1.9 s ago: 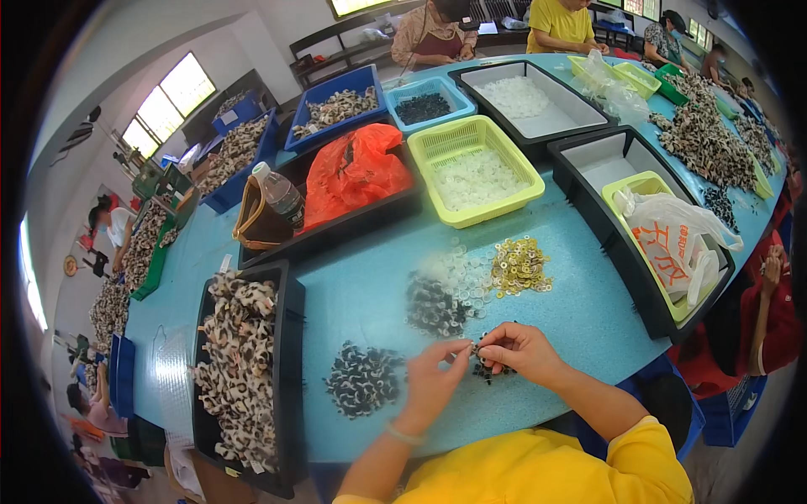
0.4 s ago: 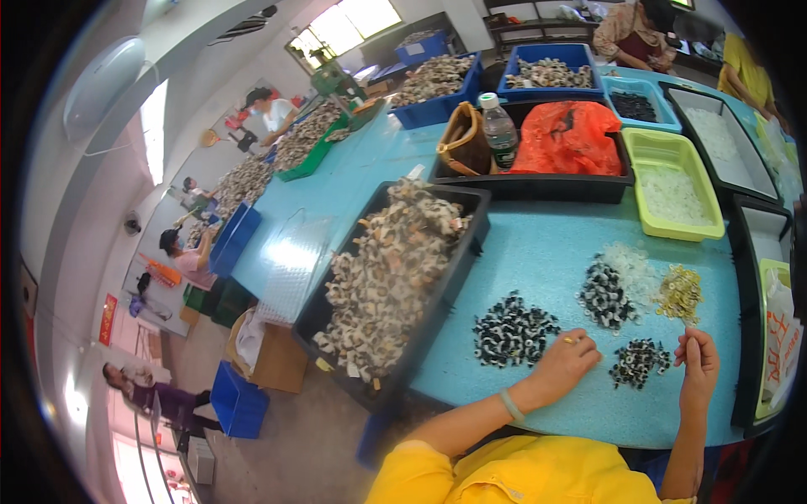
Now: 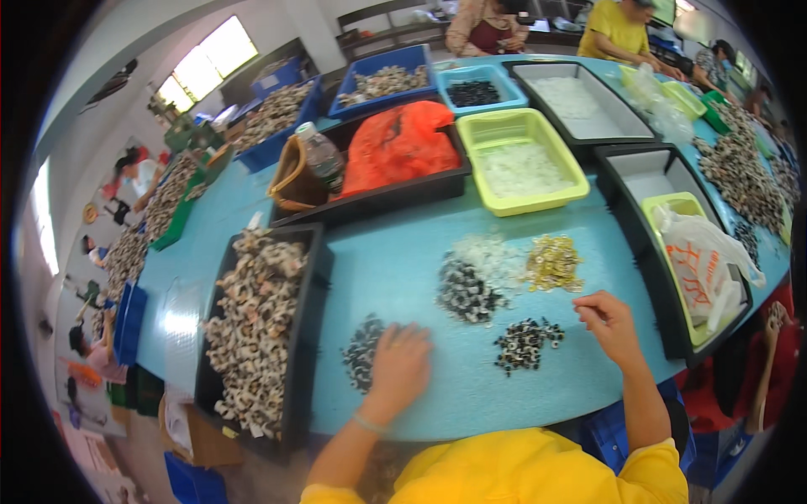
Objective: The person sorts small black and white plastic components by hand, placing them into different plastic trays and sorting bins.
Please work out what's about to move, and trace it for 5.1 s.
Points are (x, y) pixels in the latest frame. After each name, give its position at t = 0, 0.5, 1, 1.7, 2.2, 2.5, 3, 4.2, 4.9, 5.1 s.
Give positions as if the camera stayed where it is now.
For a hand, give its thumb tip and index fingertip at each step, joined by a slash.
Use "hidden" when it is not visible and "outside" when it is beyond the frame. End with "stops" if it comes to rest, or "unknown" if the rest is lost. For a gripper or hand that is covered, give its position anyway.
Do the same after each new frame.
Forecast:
small black plastic part with metal washer: hidden (554, 330) (552, 317) (502, 352) (500, 353) hidden hidden hidden hidden hidden
small black plastic part with metal washer: hidden hidden hidden hidden hidden hidden (566, 330) (495, 334) (479, 369) (474, 361)
left hand: (424, 355)/(428, 347) (488, 321)/(489, 317) (501, 313)/(508, 306) (490, 360)/(498, 351) (494, 362)/(494, 349) (446, 355)/(449, 349) (482, 331)/(485, 325) (487, 336)/(490, 329) (480, 381)/(477, 357) (464, 367)/(467, 355)
right hand: (582, 310)/(577, 305) (558, 331)/(559, 322) (555, 318)/(551, 311) (509, 353)/(503, 346) (504, 369)/(502, 354) (558, 340)/(559, 330) (568, 338)/(570, 330) (499, 340)/(497, 331) (484, 371)/(483, 359) (480, 380)/(476, 363)

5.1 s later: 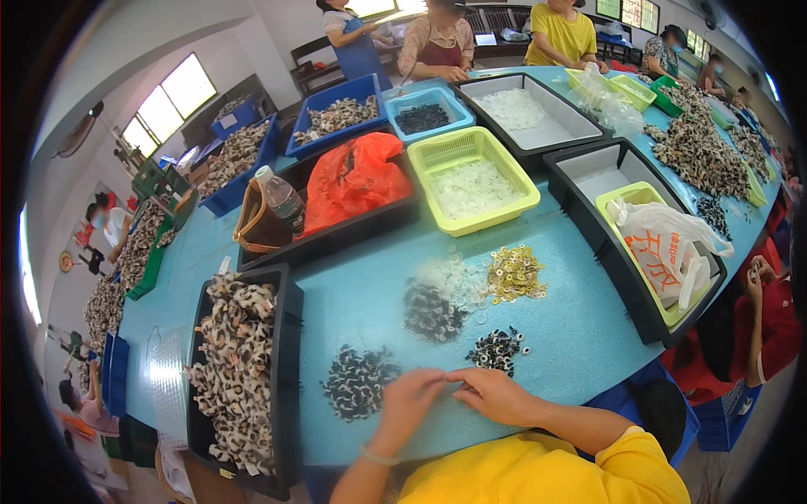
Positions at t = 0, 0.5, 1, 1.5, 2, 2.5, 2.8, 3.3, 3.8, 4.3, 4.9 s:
small black plastic part with metal washer: hidden hidden hidden hidden (477, 377) (478, 371) (465, 373) (452, 388) (472, 380) hidden hidden
left hand: (439, 386)/(440, 373) (414, 378)/(416, 372) (485, 357)/(478, 341) (500, 364)/(489, 329) (447, 336)/(447, 323) (452, 360)/(452, 352) (455, 381)/(455, 371) (446, 398)/(443, 379) (463, 387)/(462, 378) (424, 370)/(423, 363) (454, 372)/(452, 363)
right hand: (456, 395)/(449, 380) (518, 335)/(511, 329) (524, 332)/(519, 324) (512, 357)/(507, 350) (484, 380)/(479, 375) (484, 374)/(477, 370) (473, 374)/(466, 373) (458, 393)/(451, 382) (491, 384)/(486, 374) (550, 308)/(557, 303) (487, 387)/(481, 379)

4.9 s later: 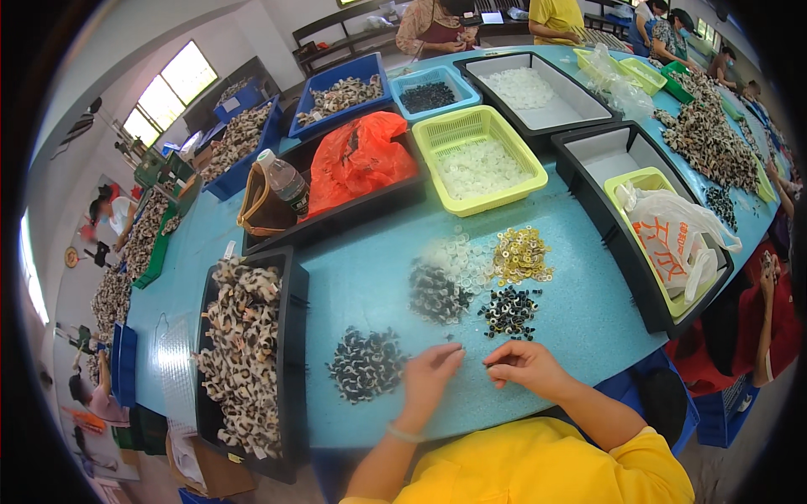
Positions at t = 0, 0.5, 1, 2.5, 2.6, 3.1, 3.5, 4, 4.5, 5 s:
small black plastic part with metal washer: hidden hidden hidden hidden hidden hidden (520, 346) (497, 358) (477, 365) (476, 360)
left hand: (459, 354)/(457, 345) (471, 366)/(467, 350) (437, 367)/(436, 354) (482, 369)/(480, 353) (473, 367)/(472, 353) (420, 353)/(419, 349) (457, 328)/(456, 322) (461, 365)/(468, 355) (467, 374)/(471, 364) (477, 371)/(472, 354)
right hand: (491, 370)/(486, 362) (479, 361)/(478, 357) (529, 312)/(522, 302) (489, 361)/(485, 357) (490, 369)/(485, 366) (525, 346)/(533, 336) (534, 354)/(532, 344) (503, 364)/(499, 359) (481, 366)/(477, 363) (482, 365)/(479, 356)

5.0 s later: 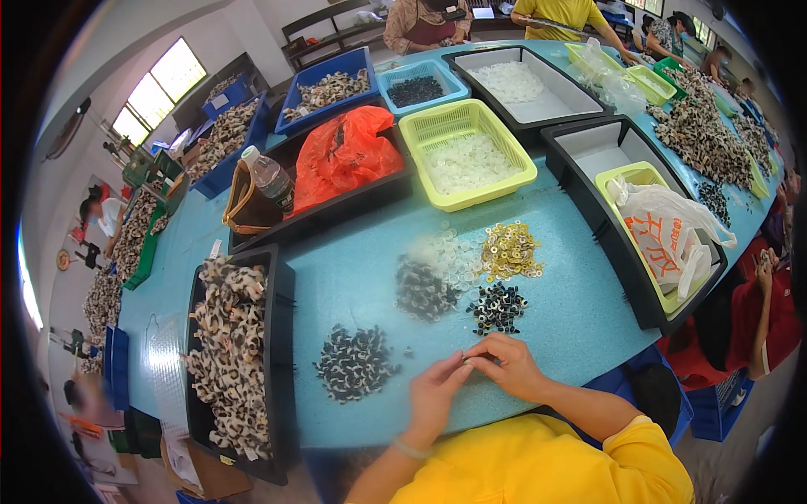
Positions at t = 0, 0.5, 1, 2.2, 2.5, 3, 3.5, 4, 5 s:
small black plastic part with metal washer: hidden hidden hidden hidden hidden hidden hidden (463, 339) (460, 363)
left hand: (467, 369)/(461, 351) (419, 357)/(420, 350) (430, 324)/(426, 318) (443, 336)/(441, 330) (449, 340)/(449, 329) (460, 362)/(458, 349) (407, 359)/(406, 353) (437, 352)/(442, 344) (462, 374)/(456, 357)
right hand: (471, 363)/(468, 354) (513, 331)/(523, 328) (522, 334)/(523, 326) (476, 347)/(473, 341) (464, 347)/(460, 331) (468, 357)/(464, 349) (477, 312)/(469, 310) (467, 339)/(464, 339) (468, 371)/(465, 362)

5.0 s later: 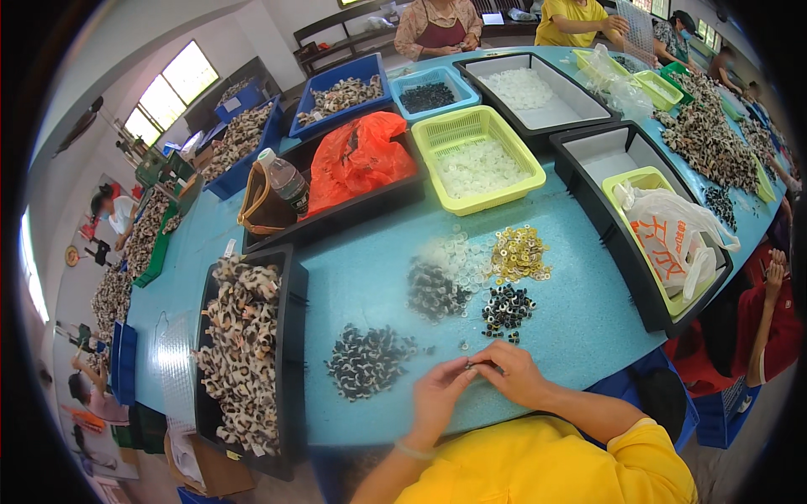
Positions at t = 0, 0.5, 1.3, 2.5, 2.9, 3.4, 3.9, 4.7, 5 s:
small black plastic part with metal washer: (513, 339) (511, 339) (478, 357) hidden hidden hidden hidden hidden hidden
small black plastic part with metal washer: hidden hidden hidden hidden hidden (508, 346) (471, 330) (469, 364) hidden
left hand: (471, 374)/(465, 357) (419, 358)/(420, 350) (472, 357)/(469, 350) (416, 361)/(416, 352) (461, 321)/(457, 313) (459, 335)/(456, 331) (465, 340)/(464, 335) (470, 368)/(468, 353) (436, 371)/(433, 363)
right hand: (476, 370)/(474, 362) (522, 348)/(518, 340) (483, 363)/(481, 358) (522, 345)/(515, 339) (521, 349)/(515, 343) (515, 354)/(512, 346) (477, 336)/(472, 324) (476, 364)/(473, 355) (487, 367)/(478, 359)

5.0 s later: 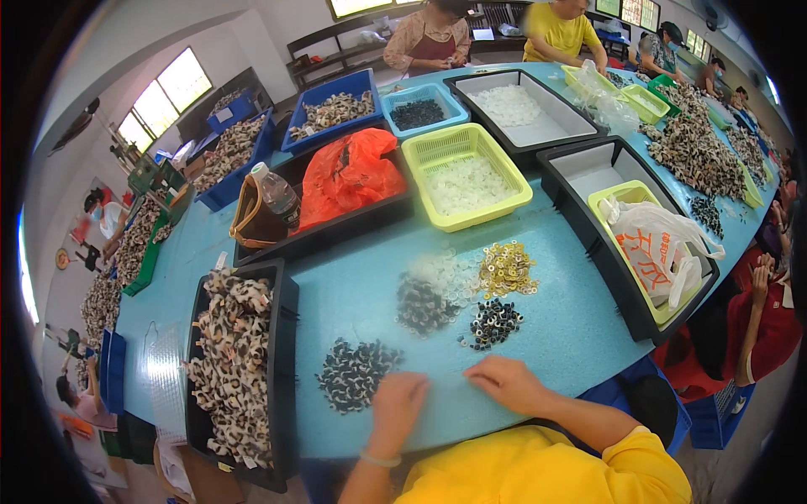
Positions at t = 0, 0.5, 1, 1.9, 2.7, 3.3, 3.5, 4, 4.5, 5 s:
small black plastic part with metal washer: hidden hidden hidden hidden hidden (476, 346) (470, 347) (456, 349) (457, 353) hidden
left hand: (426, 385)/(423, 377) (462, 351)/(466, 341) (449, 353)/(451, 343) (462, 363)/(462, 347) (411, 374)/(408, 367) (438, 347)/(435, 336) (442, 352)/(441, 339) (445, 354)/(447, 341) (458, 364)/(454, 349) (410, 375)/(409, 370)
right hand: (477, 379)/(468, 372) (497, 353)/(486, 347) (487, 358)/(485, 348) (470, 353)/(472, 350) (471, 341)/(475, 334) (484, 351)/(481, 345) (474, 352)/(471, 344) (464, 352)/(459, 346) (465, 356)/(460, 346) (475, 345)/(471, 336)

